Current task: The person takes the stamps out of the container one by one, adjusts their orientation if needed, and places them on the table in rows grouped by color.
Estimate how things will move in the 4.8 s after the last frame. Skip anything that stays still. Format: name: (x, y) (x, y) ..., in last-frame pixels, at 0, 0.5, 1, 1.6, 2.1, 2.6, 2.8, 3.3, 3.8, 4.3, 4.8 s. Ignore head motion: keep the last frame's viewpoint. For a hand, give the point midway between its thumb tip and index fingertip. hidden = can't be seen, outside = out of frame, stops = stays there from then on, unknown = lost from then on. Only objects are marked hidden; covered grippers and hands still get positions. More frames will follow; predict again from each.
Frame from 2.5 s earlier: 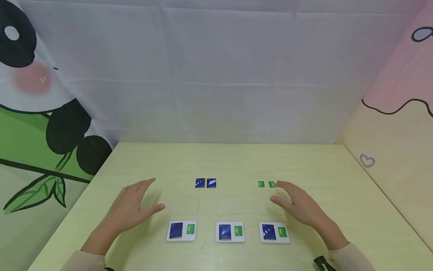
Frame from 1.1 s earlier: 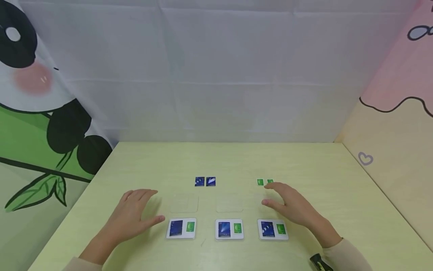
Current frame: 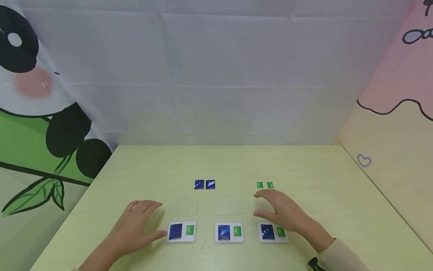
left hand: (160, 217) (162, 221) (163, 223) (165, 226) (167, 227) (169, 228) stops
right hand: (248, 203) (244, 207) (241, 209) (234, 211) (229, 214) (227, 215) (226, 216) (224, 217) (223, 217) (218, 217) (212, 217)

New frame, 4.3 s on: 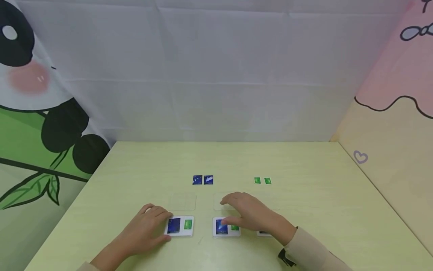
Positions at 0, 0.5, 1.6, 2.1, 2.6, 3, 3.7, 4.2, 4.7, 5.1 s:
right hand: (216, 213) (210, 212) (200, 215) (193, 217) (185, 218) (180, 220) (173, 223) (172, 224) stops

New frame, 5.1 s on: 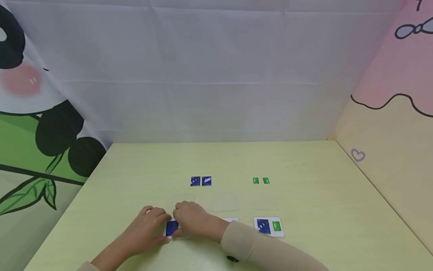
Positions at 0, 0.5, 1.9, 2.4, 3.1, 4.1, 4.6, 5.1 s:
dark blue stamp: (172, 227) (173, 226) (171, 228) (171, 228) (172, 226) (179, 214) (181, 206) (183, 203)
right hand: (171, 229) (172, 227) (168, 223) (167, 222) (169, 219) (177, 207) (178, 200) (181, 197)

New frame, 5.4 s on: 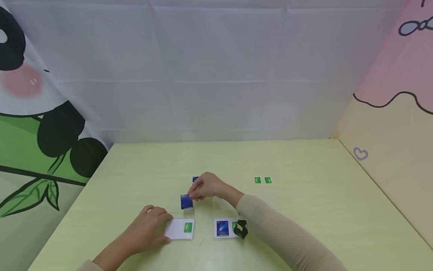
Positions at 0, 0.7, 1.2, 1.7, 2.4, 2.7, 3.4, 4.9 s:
dark blue stamp: (187, 201) (187, 196) (187, 193) (187, 190) (186, 186) (187, 184) stops
right hand: (184, 195) (185, 190) (185, 188) (185, 185) (184, 181) (185, 179) stops

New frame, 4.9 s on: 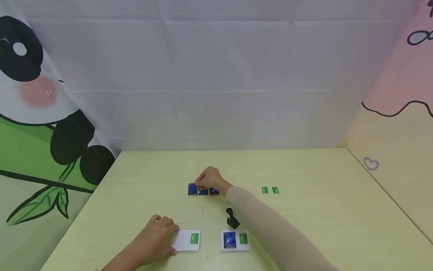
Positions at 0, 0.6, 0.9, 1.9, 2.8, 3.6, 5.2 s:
right hand: (190, 184) (190, 183) (190, 182) (190, 185) (189, 188) (189, 197) (191, 212)

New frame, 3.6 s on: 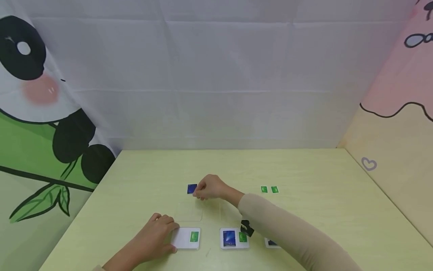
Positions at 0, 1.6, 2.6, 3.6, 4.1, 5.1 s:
right hand: (189, 195) (192, 211) (192, 224) (190, 231) stops

